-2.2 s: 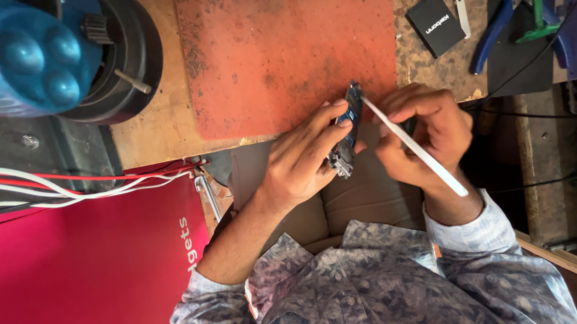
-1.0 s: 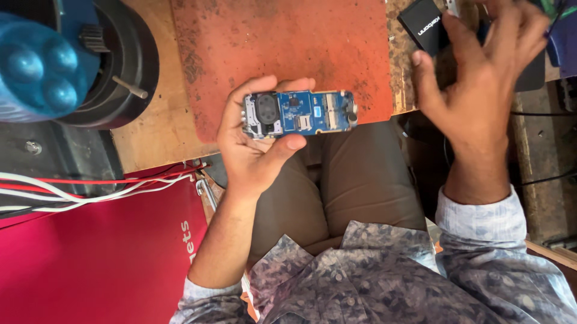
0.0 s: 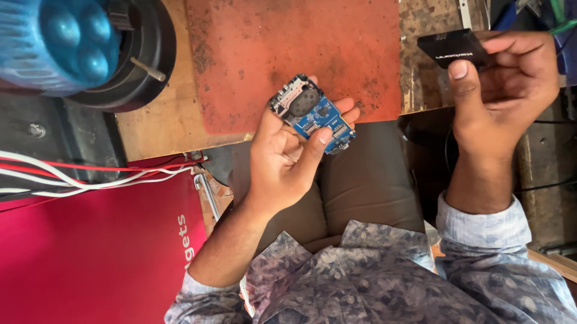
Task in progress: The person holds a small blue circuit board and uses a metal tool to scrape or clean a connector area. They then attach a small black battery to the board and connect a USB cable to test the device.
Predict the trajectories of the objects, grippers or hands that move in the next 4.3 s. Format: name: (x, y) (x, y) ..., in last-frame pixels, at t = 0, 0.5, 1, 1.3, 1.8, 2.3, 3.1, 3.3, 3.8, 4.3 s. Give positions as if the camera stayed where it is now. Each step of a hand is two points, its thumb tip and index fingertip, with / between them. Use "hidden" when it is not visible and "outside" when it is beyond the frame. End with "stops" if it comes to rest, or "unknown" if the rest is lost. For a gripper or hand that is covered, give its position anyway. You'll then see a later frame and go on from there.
blue phone circuit board with screen: (313, 115) (314, 122) (316, 130) (316, 116) (345, 120) (352, 127) (341, 123) (341, 124) (342, 126) (336, 125)
black Karbonn battery: (453, 50) (473, 78) (453, 101) (439, 106) (417, 125) (371, 127) (360, 129) (360, 131) (359, 133) (354, 131)
left hand: (325, 134)/(311, 84) (327, 142)/(315, 100) (328, 148)/(316, 107) (326, 139)/(312, 81) (340, 149)/(357, 117) (348, 146)/(373, 133) (340, 142)/(361, 125) (342, 142)/(362, 124) (341, 147)/(361, 133) (337, 144)/(360, 125)
right hand: (459, 68)/(490, 55) (458, 89)/(486, 61) (444, 107)/(465, 79) (438, 111)/(453, 84) (426, 124)/(429, 95) (374, 144)/(374, 108) (367, 186)/(361, 137) (366, 181)/(366, 134) (376, 173)/(369, 136) (369, 187)/(365, 148)

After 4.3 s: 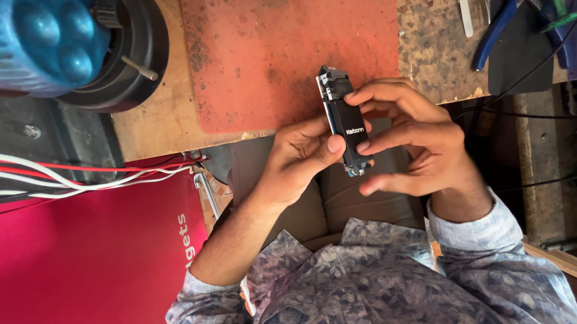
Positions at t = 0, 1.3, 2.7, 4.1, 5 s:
blue phone circuit board with screen: (334, 122) (334, 111) (298, 81) (305, 71) (306, 72)
thin metal tweezers: (489, 11) (489, 11) hidden (360, 100) (359, 100)
left hand: (335, 143)/(358, 122) (340, 138)/(327, 113) (310, 105)/(293, 73) (313, 96)/(295, 70) (316, 96)/(297, 76)
right hand: (368, 186)/(364, 146) (363, 138)/(364, 119) unknown

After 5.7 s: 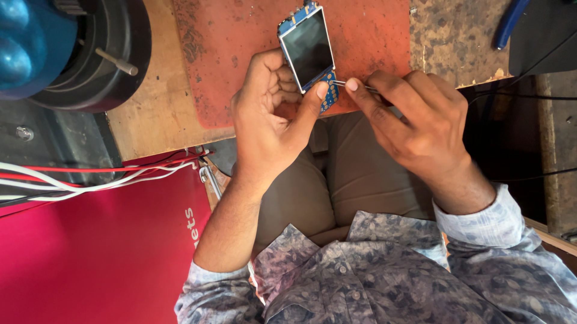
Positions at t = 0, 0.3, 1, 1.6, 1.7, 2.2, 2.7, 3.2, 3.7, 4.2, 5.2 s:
thin metal tweezers: (372, 89) (372, 92) (371, 95) (371, 96) (372, 95) (371, 95) (371, 95) (372, 95) (371, 96) (371, 98) (391, 85)
left hand: (321, 85)/(301, 64) (322, 85)/(301, 64) (322, 87)/(301, 66) (322, 87)/(301, 65) (322, 86)/(301, 65) (322, 86)/(301, 61) (322, 85)/(301, 60) (322, 84)/(301, 61) (321, 83)/(300, 64) (320, 82)/(299, 59) (320, 80)/(300, 52)
right hand: (370, 100)/(348, 78) (369, 99)/(350, 79) (369, 107)/(350, 80) (369, 108)/(352, 84) (366, 105)/(348, 80) (366, 104)/(348, 81) (366, 105)/(348, 81) (366, 105)/(349, 81) (366, 105)/(348, 79) (364, 107)/(349, 80) (383, 97)/(368, 80)

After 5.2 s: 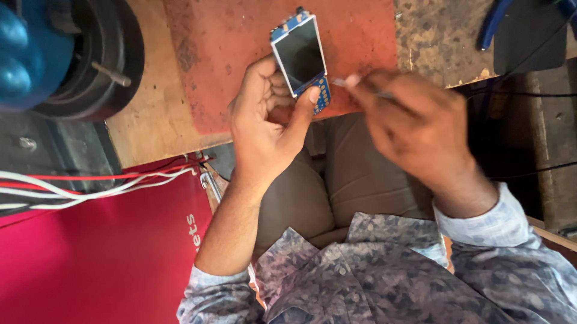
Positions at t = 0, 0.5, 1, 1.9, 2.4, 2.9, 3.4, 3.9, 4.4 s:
blue phone circuit board with screen: (302, 61) (322, 6) (284, 29) (286, 105) (239, 52) (261, 79) (294, 77) (311, 107) (324, 140)
thin metal tweezers: (379, 92) hidden hidden outside stops
black USB cable: hidden hidden hidden hidden hidden hidden outside (491, 92) (472, 58)
left hand: (310, 88)/(290, 61) (321, 29)/outside (279, 62)/(264, 42) (295, 171)/(293, 74) (266, 88)/(236, 17) (268, 105)/(264, 25) (309, 89)/(284, 21) (326, 124)/(326, 61) (353, 163)/(338, 103)
right hand: (372, 104)/(355, 88) (493, 10)/outside (375, 83)/outside unknown

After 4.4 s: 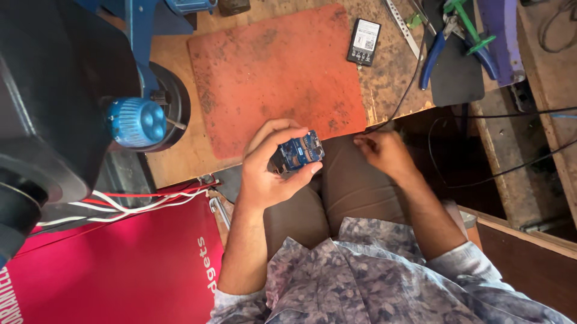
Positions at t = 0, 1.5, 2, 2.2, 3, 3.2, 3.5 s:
blue phone circuit board with screen: (298, 151) (324, 179) (325, 190) (323, 191) (325, 157) (309, 123) (306, 125)
black USB cable: (404, 97) (452, 154) (451, 164) (452, 166) (374, 139) (389, 94) (385, 96)
left hand: (316, 164)/(303, 132) (334, 192)/(327, 162) (333, 206)/(328, 176) (333, 208)/(326, 178) (331, 177)/(323, 145) (321, 142)/(311, 111) (317, 149)/(297, 116)
right hand: (356, 144)/(359, 139) (380, 172)/(376, 163) (367, 181)/(363, 171) (363, 182)/(361, 177) (364, 162)/(357, 139) (349, 171)/(338, 156) (341, 188)/(334, 173)

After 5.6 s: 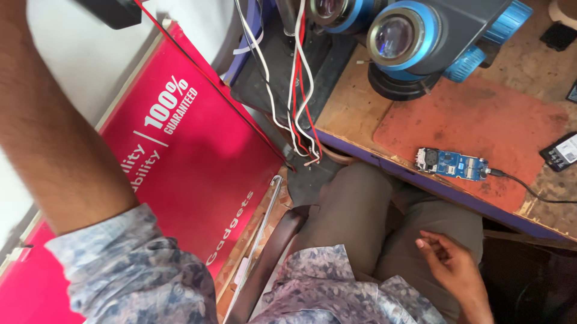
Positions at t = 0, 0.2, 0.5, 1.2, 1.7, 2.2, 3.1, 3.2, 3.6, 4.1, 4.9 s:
red multimeter probe with lead: hidden hidden hidden hidden (233, 124) (343, 239) (416, 247) (424, 243) (438, 242) (461, 265) (528, 222)
black multimeter probe with lead: hidden hidden hidden hidden hidden (343, 236) (415, 224) (428, 219) (451, 219) (407, 238) (473, 115)
right hand: (421, 245)/(422, 233) (420, 243)/(422, 232) (419, 243)/(421, 232) (419, 245)/(420, 233) (387, 246)/(389, 230) (344, 252)/(346, 242) (399, 239)/(413, 221) (395, 231)/(405, 228) (410, 236)/(420, 220) (444, 253)/(450, 229) (515, 194)/(528, 188)

